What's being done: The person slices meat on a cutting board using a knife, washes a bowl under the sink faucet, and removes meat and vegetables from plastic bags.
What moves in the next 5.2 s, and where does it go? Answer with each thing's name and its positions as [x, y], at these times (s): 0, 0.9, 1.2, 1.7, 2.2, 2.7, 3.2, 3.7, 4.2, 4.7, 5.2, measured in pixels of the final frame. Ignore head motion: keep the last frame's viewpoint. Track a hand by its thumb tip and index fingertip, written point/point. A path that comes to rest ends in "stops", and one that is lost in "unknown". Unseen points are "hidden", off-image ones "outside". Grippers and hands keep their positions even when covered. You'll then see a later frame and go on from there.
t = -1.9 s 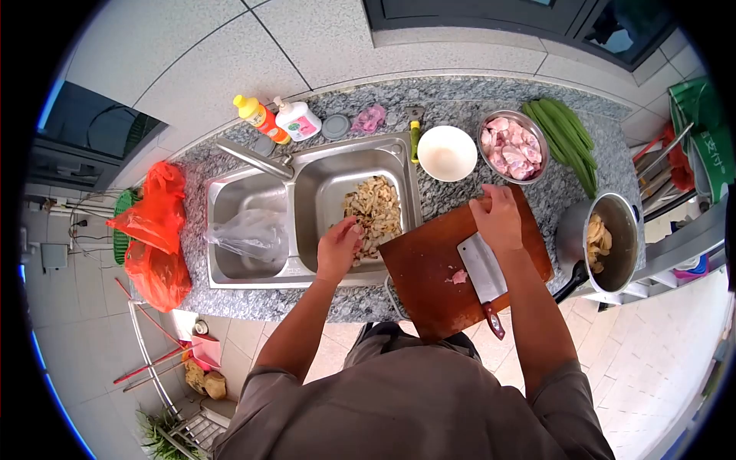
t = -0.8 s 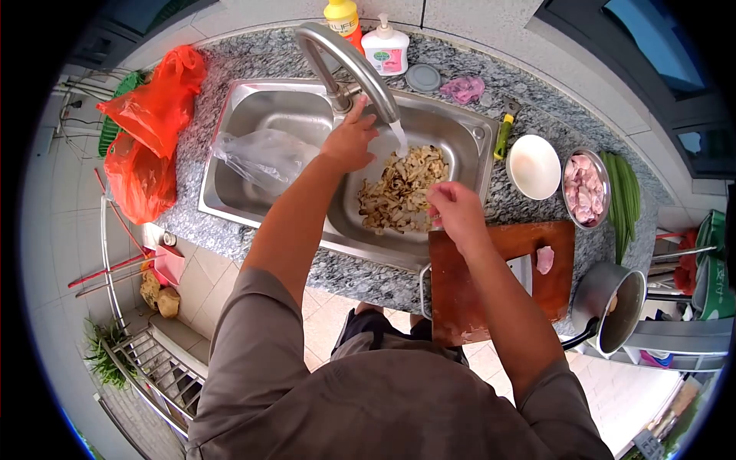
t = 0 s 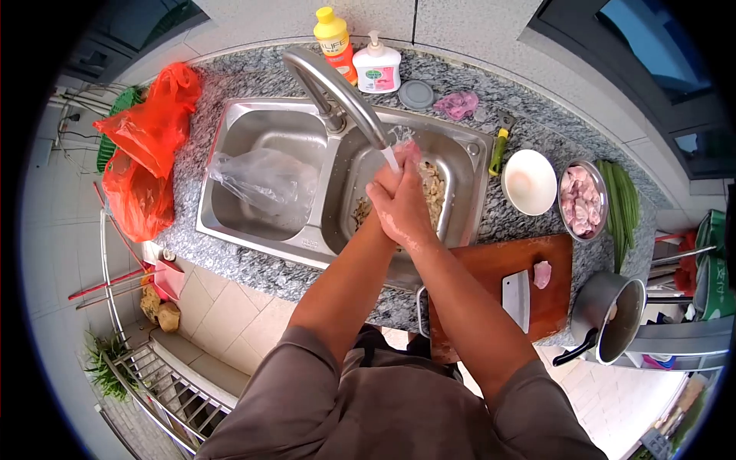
white bowl: [529, 182] [529, 182] [529, 182] [526, 185] [415, 183] [408, 188] [386, 177] [396, 191] [400, 182] [391, 181] [379, 191]
steel faucet with lever: [333, 90] [333, 90] [333, 105] [337, 101] [337, 92] stops
left hand: [401, 152]/[411, 144] [373, 142]/[364, 135] [350, 98]/[351, 98] [372, 114]/[343, 88] [369, 178]/[369, 170] [397, 204]/[392, 186] [367, 195]/[359, 170] [379, 207]/[383, 175] [368, 175]/[382, 180] [357, 176]/[367, 176] [368, 211]/[359, 175]
right hand: [371, 181]/[406, 155] [384, 178]/[392, 179] [478, 213]/[482, 210] [523, 212]/[524, 202] [429, 206]/[435, 194] [420, 206]/[424, 194] [386, 199]/[398, 194] [421, 193]/[433, 184] [395, 204]/[393, 194] [371, 197]/[372, 193] [398, 182]/[410, 171]

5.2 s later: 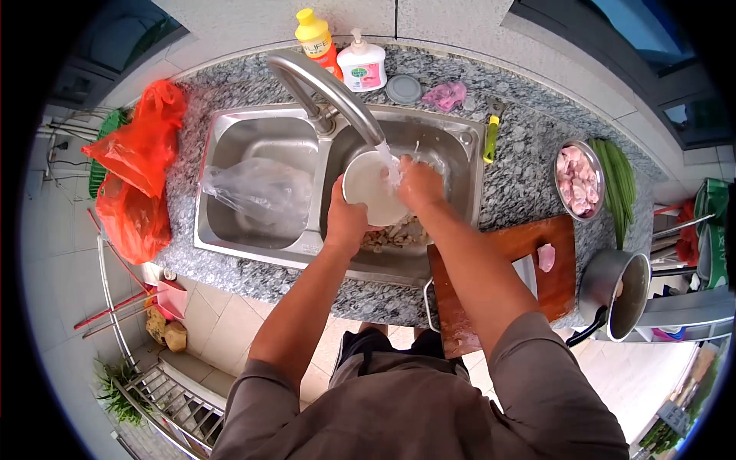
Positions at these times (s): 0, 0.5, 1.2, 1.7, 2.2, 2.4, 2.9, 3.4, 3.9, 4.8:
white bowl: [375, 189] [378, 194] [376, 180] [383, 174] [382, 177] [376, 185] [381, 173] [377, 180] [382, 190] [405, 184]
left hand: [366, 210]/[354, 175] [366, 212]/[357, 176] [371, 202]/[352, 169] [372, 199]/[355, 167] [371, 201]/[354, 172] [366, 207]/[358, 174] [373, 201]/[356, 170] [368, 209]/[350, 176] [371, 211]/[367, 180] [366, 178]/[386, 180]
right hand: [394, 178]/[404, 166] [394, 172]/[405, 159] [392, 176]/[399, 167] [382, 191]/[388, 186] [377, 200]/[387, 187] [396, 171]/[410, 160] [381, 185]/[396, 176] [380, 193]/[390, 184] [401, 199]/[410, 189] [375, 191]/[377, 189]

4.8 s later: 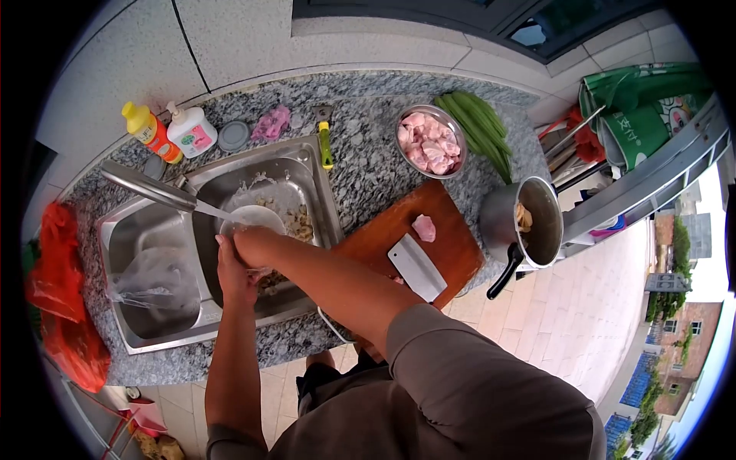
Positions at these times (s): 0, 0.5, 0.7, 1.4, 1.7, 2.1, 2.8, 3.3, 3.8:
white bowl: [255, 225] [246, 239] [254, 223] [238, 220] [241, 225] [264, 224] [283, 225] [310, 267] [349, 179]
steel faucet with lever: [152, 187] [152, 187] [152, 187] [152, 187] [152, 187] [152, 187] [157, 181] [144, 169] [144, 169]
left hand: [219, 236]/[241, 228] [239, 251]/[244, 245] [254, 224]/[259, 226] [252, 235]/[255, 227] [258, 261]/[264, 244] [252, 258]/[240, 246] [162, 185]/[166, 176] [273, 276]/[282, 235] [323, 197]/[323, 195]
right hand: [235, 243]/[239, 239] [260, 234]/[263, 201] [258, 246]/[261, 198] [225, 195]/[234, 198] [271, 192]/[257, 206] [273, 224]/[283, 194] [304, 252]/[298, 199] [334, 283]/[315, 253] [437, 280]/[446, 258]

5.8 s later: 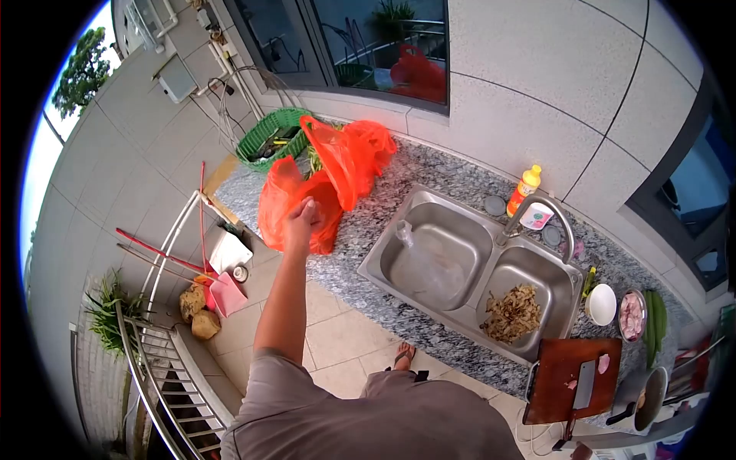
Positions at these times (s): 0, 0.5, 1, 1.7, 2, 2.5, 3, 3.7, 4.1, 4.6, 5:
red plastic bag: [342, 161] [348, 178] [355, 196] [340, 242] [349, 279] [354, 292] [363, 307] [426, 327] [426, 321] [423, 313] [471, 343]
clear bag of raw meat: hidden hidden hidden hidden hidden hidden hidden [454, 320] [551, 330] [526, 319] [497, 305]

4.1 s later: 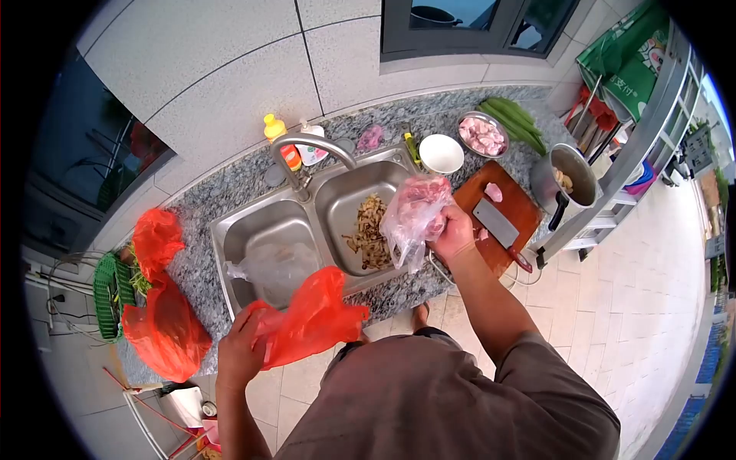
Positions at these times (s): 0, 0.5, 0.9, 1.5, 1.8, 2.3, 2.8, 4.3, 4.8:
red plastic bag: [305, 322] [297, 321] [361, 316] [476, 289] [454, 398] [485, 286] [559, 172] [588, 238] [569, 218]
clear bag of raw meat: [416, 215] [392, 224] [358, 239] [351, 242] stops
metal pot with black handle: [565, 178] [565, 178] [565, 178] [565, 178] [565, 178] [571, 179] [584, 179] stops
bunch of green ridged gourds: [516, 115] [516, 115] [516, 115] [516, 115] [516, 115] [516, 115] [516, 115] [582, 228] [591, 234]
left hand: [263, 338]/[263, 313] [280, 381]/[269, 360] [348, 411]/[344, 396] [407, 395]/[403, 379] [404, 392]/[392, 372] [496, 314]/[465, 304] [596, 193]/[577, 173] [604, 295]/[621, 265] [620, 293]/[612, 280]
right hand: [439, 213]/[427, 182] [420, 201]/[408, 190] [374, 215]/[368, 211] [510, 287]/[516, 257] [537, 261]/[528, 256] [591, 200]/[588, 206] [564, 125]/[566, 114] [572, 193]/[562, 214] [588, 210]/[574, 193]

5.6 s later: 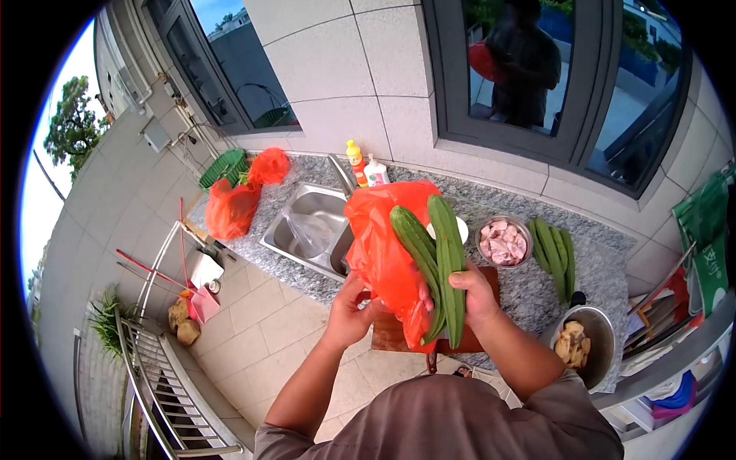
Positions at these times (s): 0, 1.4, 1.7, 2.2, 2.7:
red plastic bag: [385, 247] [480, 268] [461, 309] [461, 280] [490, 298]
bunch of green ridged gourds: [435, 267] [453, 302] [467, 355] [465, 330] [488, 322]
left hand: [384, 298]/[383, 278] [430, 251]/[432, 251] [453, 266]/[458, 266] [473, 296]/[479, 298] [423, 220]/[442, 221]
right hand: [454, 276]/[426, 259] [465, 332]/[456, 308] [500, 373]/[459, 339] [457, 303]/[449, 287] [518, 361]/[508, 339]

